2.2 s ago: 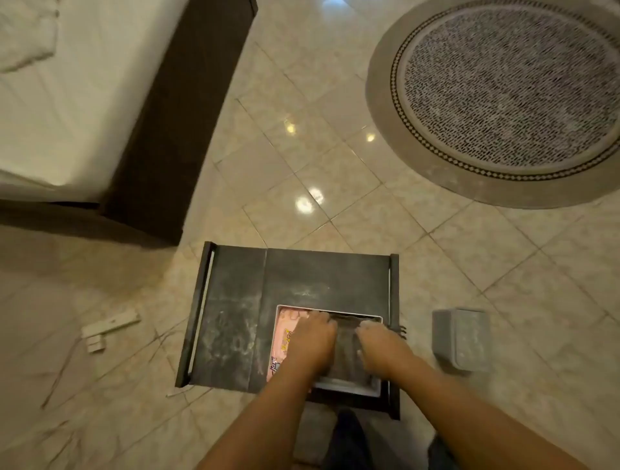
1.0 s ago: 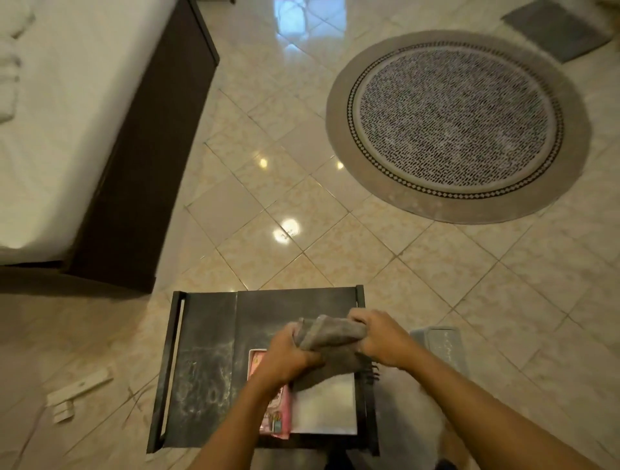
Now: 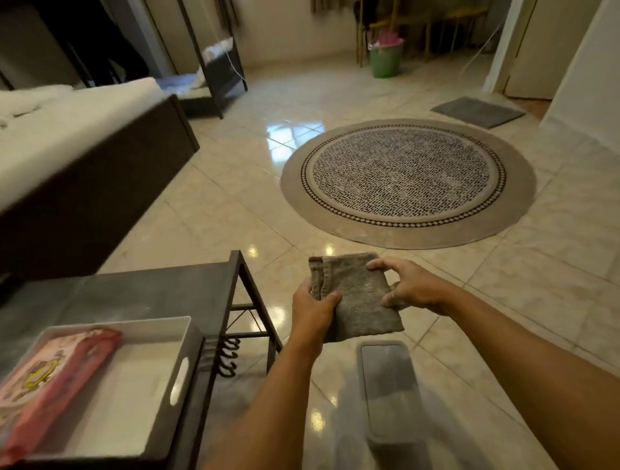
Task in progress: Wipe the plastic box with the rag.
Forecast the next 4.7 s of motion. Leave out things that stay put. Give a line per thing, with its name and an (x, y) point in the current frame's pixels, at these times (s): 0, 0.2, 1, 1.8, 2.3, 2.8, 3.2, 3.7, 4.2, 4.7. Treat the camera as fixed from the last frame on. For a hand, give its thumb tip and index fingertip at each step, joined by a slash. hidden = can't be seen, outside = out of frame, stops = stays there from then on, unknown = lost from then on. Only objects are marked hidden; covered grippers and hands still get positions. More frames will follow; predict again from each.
grey folded rag: (356, 297) (365, 353) (374, 397) (369, 399) (377, 416) (376, 413) (371, 402) (366, 414) (365, 413) (365, 441)
grey lidded plastic box: (391, 399) (391, 399) (391, 399) (391, 399) (388, 421) (383, 417) (381, 419) (379, 415) (380, 418) (374, 413)
left hand: (337, 291)/(332, 276) (342, 349)/(332, 328) (348, 391)/(342, 373) (351, 388)/(347, 377) (394, 427)/(384, 378) (405, 413)/(395, 374) (399, 397)/(390, 360) (387, 406)/(371, 368) (392, 405)/(377, 367) (399, 432)/(380, 390)
right hand: (381, 309)/(363, 270) (405, 373)/(373, 320) (412, 420)/(387, 358) (409, 408)/(404, 358) (411, 425)/(411, 364) (414, 414)/(397, 365) (413, 413)/(398, 365) (409, 414)/(397, 365) (409, 415)/(397, 366) (410, 421)/(397, 368)

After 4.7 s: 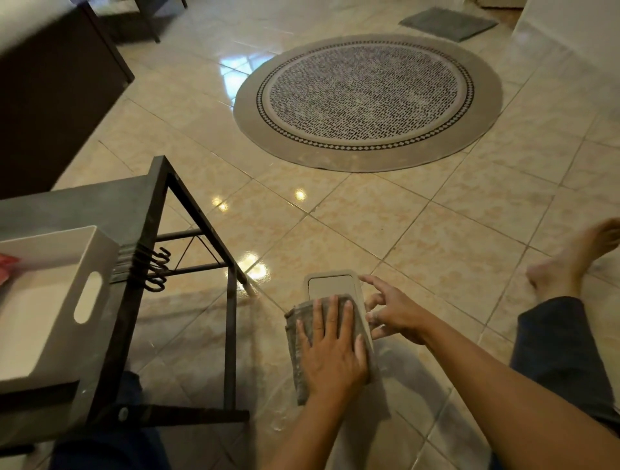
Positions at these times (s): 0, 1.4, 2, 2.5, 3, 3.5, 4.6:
grey folded rag: (326, 345) (323, 333) (319, 321) (330, 330) (307, 329) (312, 327) (330, 325)
grey lidded plastic box: (339, 325) (341, 326) (347, 328) (341, 328) (348, 315) (340, 319) (340, 316)
left hand: (359, 332)/(341, 298) (361, 330)/(334, 285) (358, 313)/(330, 271) (369, 325)/(350, 283) (341, 341)/(344, 307) (339, 313)/(325, 279) (357, 313)/(338, 281)
right hand: (371, 322)/(358, 276) (370, 322)/(357, 277) (375, 323)/(359, 279) (373, 324)/(358, 277) (387, 287)/(382, 263) (373, 318)/(359, 281) (377, 330)/(382, 290)

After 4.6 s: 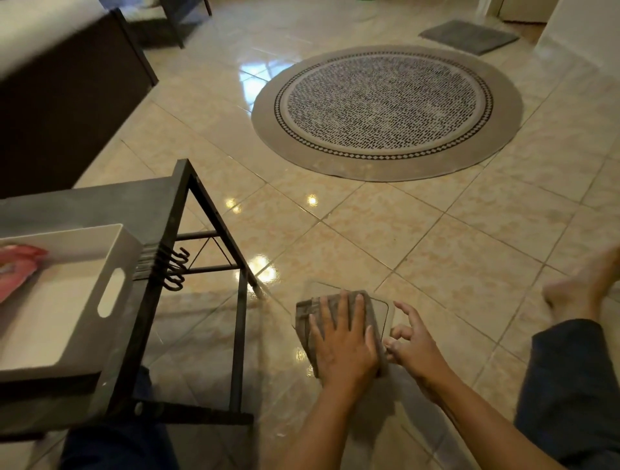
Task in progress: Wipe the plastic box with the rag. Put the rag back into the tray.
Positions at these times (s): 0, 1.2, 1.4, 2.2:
grey folded rag: (339, 333) (349, 339) (340, 310) (272, 296)
grey lidded plastic box: (349, 325) (351, 330) (355, 338) (336, 372)
left hand: (367, 324)/(349, 290) (374, 325)/(364, 290) (356, 296)/(328, 262) (283, 290)/(251, 254)
right hand: (387, 342)/(393, 301) (380, 341)/(372, 294) (382, 343)/(373, 296) (279, 267)/(288, 187)

